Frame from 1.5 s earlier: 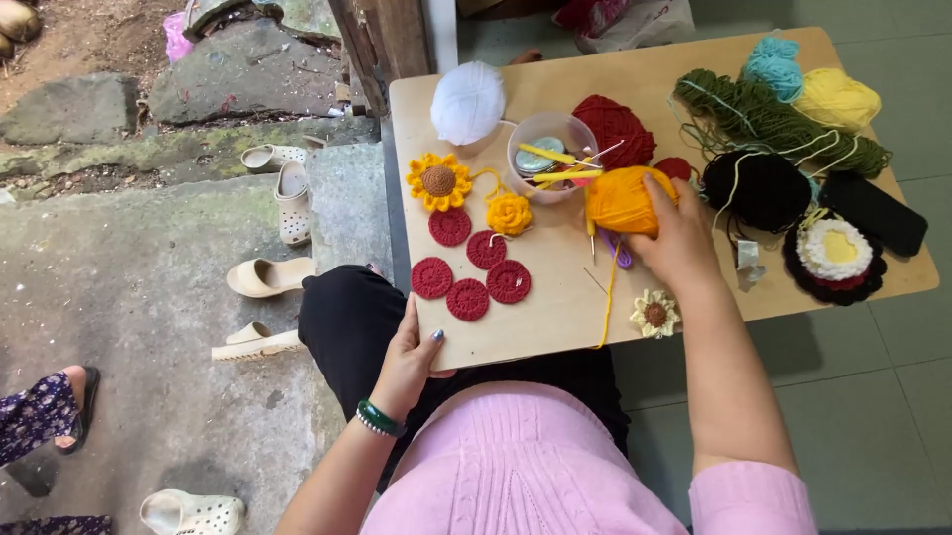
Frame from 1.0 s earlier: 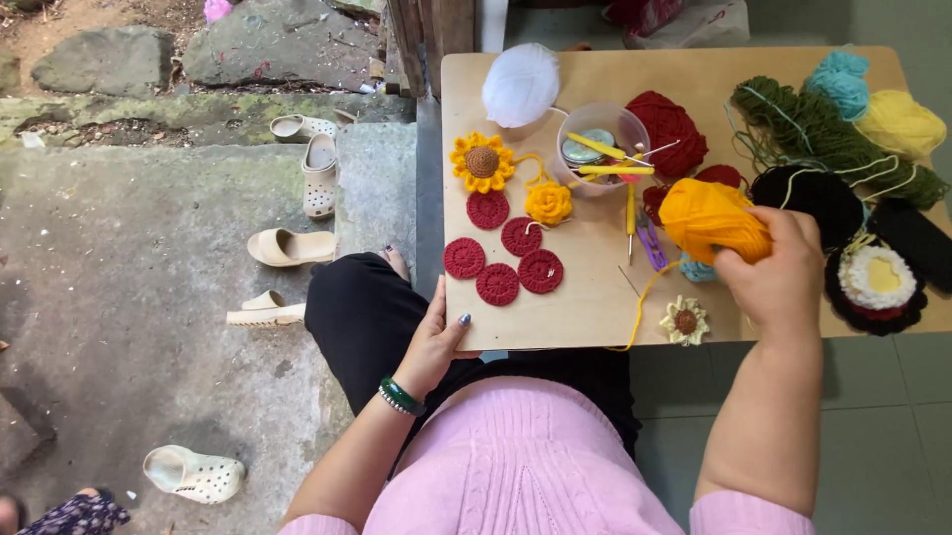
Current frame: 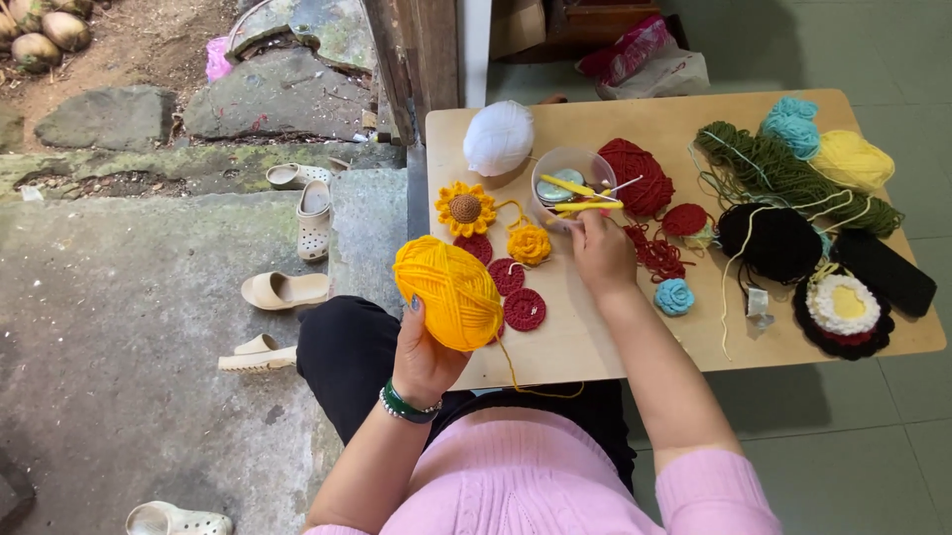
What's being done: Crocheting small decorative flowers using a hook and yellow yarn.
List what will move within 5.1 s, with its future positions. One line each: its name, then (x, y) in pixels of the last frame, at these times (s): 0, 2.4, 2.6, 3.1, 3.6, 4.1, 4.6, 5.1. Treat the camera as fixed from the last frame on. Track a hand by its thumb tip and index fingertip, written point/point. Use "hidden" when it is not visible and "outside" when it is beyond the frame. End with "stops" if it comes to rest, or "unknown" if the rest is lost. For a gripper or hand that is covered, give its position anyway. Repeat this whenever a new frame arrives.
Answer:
golden yellow yarn ball: (449, 291) (610, 203) (590, 192) stops
clear plastic tub of tools: (573, 187) (686, 140) stops
left hand: (413, 289)/(451, 270) outside (493, 308)/(547, 317) (502, 324)/(510, 347) (359, 435)/(386, 460) (415, 404)/(440, 411) (437, 380)/(445, 382) (442, 374)/(444, 388)
right hand: (570, 225)/(579, 220) (623, 193)/(638, 171) (606, 202)/(627, 171) (608, 320)/(595, 315) (668, 294)/(656, 294) (616, 319)/(617, 315) (627, 292)/(623, 295) (767, 221)/(778, 211)

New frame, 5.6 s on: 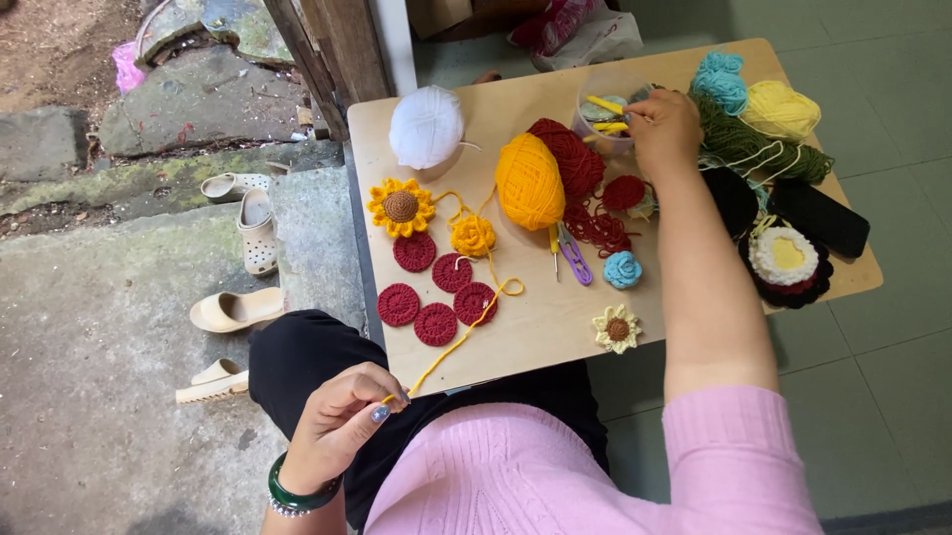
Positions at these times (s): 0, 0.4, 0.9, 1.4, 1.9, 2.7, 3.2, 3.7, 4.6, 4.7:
small clear needle packet: (702, 270) (702, 270) (702, 270) (702, 270) (707, 264) (554, 309) (547, 307) (533, 300) (531, 317) (531, 313)
thin metal yarn needle: hidden hidden hidden (649, 83) hidden hidden hidden hidden (560, 342) (562, 340)
left hand: (384, 406)/(394, 414) (370, 408)/(381, 416) (380, 402)/(389, 412) (393, 361)/(397, 368) (408, 372)/(388, 400) (549, 326)/(559, 314) (537, 310)/(545, 303) (520, 302)/(535, 313) (526, 315)/(510, 282) (525, 313)/(511, 285)
right hand: (631, 114)/(627, 107) (666, 103)/(665, 107) (694, 76)/(689, 79) (685, 76)/(680, 76) (733, 254)/(724, 254) (577, 343)/(573, 339) (570, 339)/(570, 333) (556, 336)/(546, 335) (574, 341)/(573, 344) (576, 345)/(576, 345)

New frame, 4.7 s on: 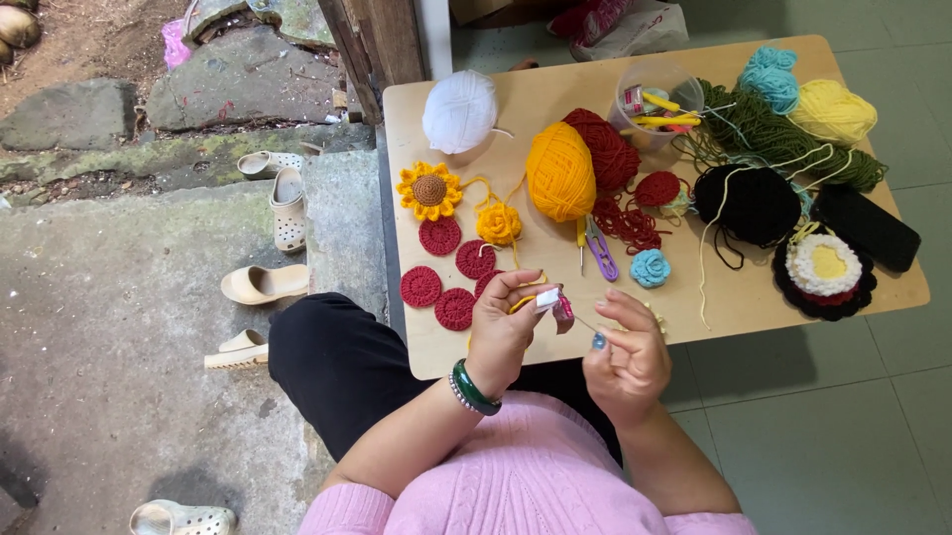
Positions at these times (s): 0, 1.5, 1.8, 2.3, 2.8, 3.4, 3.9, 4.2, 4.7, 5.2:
thin metal yarn needle: (586, 324) hidden hidden hidden hidden hidden hidden (560, 305) hidden hidden
left hand: (548, 301)/(536, 272) (546, 291)/(533, 290) (546, 292)/(534, 290) (548, 293)/(534, 289) (541, 301)/(547, 287) (542, 300)/(554, 277) (542, 303)/(557, 281) (540, 300)/(558, 285) (558, 305)/(562, 294) (550, 305)/(552, 287)
right hand: (598, 334)/(598, 334) (571, 315)/(566, 320) (572, 317)/(569, 320) (575, 315)/(573, 320) (579, 311)/(573, 314) (582, 312)/(578, 309) (578, 312)/(574, 312) (575, 314)/(574, 313) (593, 304)/(590, 306) (594, 304)/(592, 304)

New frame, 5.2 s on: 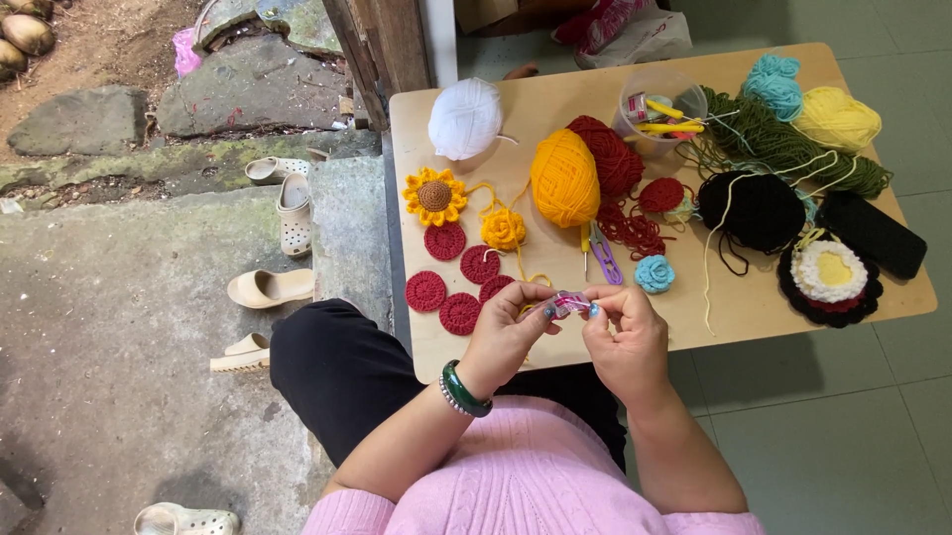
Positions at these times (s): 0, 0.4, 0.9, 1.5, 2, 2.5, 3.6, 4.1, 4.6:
yellow-handled crochet hook: (586, 244) (586, 244) (586, 244) (586, 244) (586, 244) (586, 244) (586, 244) (586, 244) (571, 288)
small clear needle packet: (571, 302) (566, 302) (557, 299) (561, 303) (617, 233) (640, 103) stops
left hand: (554, 309)/(556, 290) (553, 310)/(556, 289) (547, 310)/(547, 290) (548, 307)/(552, 288) (554, 308)/(534, 256) (474, 290)/(535, 274) (299, 515)/(297, 413) (283, 520)/(297, 521) unknown
right hand: (598, 308)/(596, 308) (593, 310)/(592, 308) (584, 312)/(582, 312) (577, 310)/(574, 310) (645, 234)/(638, 228) (680, 95)/(680, 77) (661, 434)/(644, 416) (636, 393)/(611, 361) (585, 259)/(581, 257)

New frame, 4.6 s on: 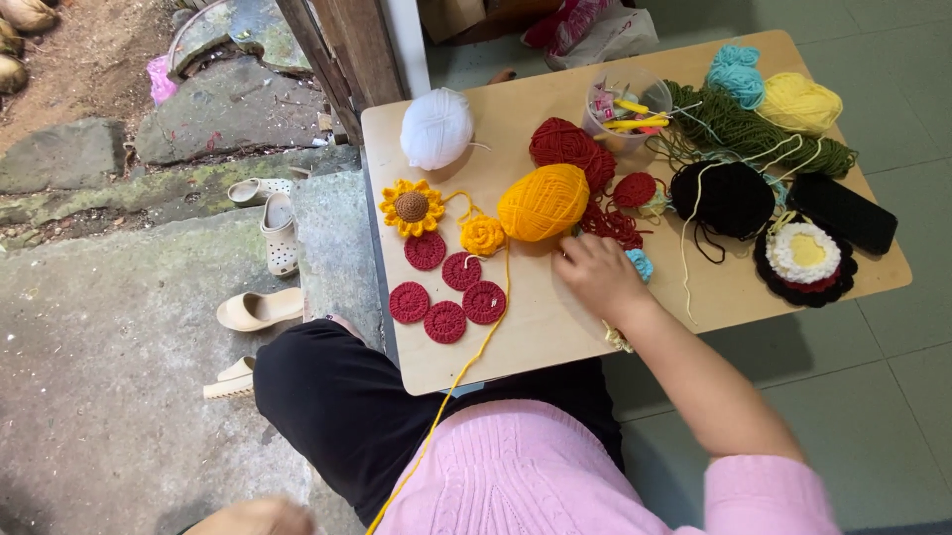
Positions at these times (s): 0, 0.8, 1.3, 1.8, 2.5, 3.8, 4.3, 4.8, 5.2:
golden yellow yarn ball: (543, 202) (543, 202) (543, 202) (543, 202) (543, 202) (543, 202) (543, 202) (536, 174) (522, 188)
yellow-handled crochet hook: (551, 295) (531, 368) (525, 326) (527, 323) (653, 294) (726, 283) (680, 262) (642, 245) (615, 233)
right hand: (565, 265)/(561, 262) (517, 321)/(509, 319) (532, 318)/(514, 313) (534, 314)/(516, 307) (608, 281)/(601, 271) (696, 324)/(669, 313) unknown

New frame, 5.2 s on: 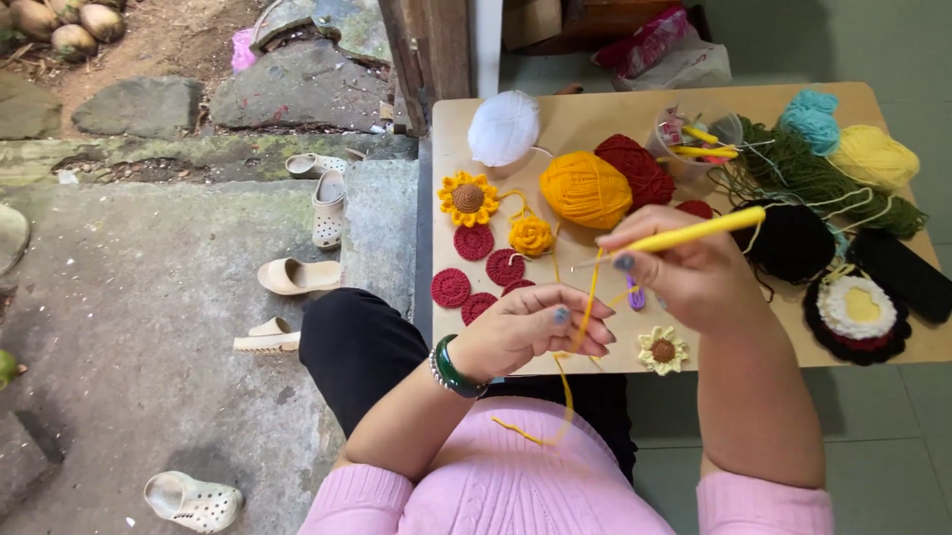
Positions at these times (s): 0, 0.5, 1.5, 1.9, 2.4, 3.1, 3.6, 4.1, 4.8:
yellow-handled crochet hook: (677, 236) (623, 244) (605, 218) (563, 312) (625, 281) (585, 292) (544, 326) (626, 309) (613, 293)
left hand: (564, 306)/(605, 309) (518, 220)/(540, 213) (490, 232)/(546, 271) (518, 255)/(544, 250) (547, 305)/(557, 318) (548, 272)/(554, 279) (542, 270)/(547, 266) (540, 294)/(534, 295) (542, 353)/(544, 342)
right hand: (621, 257)/(610, 247) (605, 242)/(580, 252) (582, 223)/(544, 239) (546, 317)/(520, 327) (620, 278)/(585, 296) (560, 297)/(535, 305) (518, 334)/(503, 334) (609, 316)/(576, 330) (628, 284)/(572, 281)

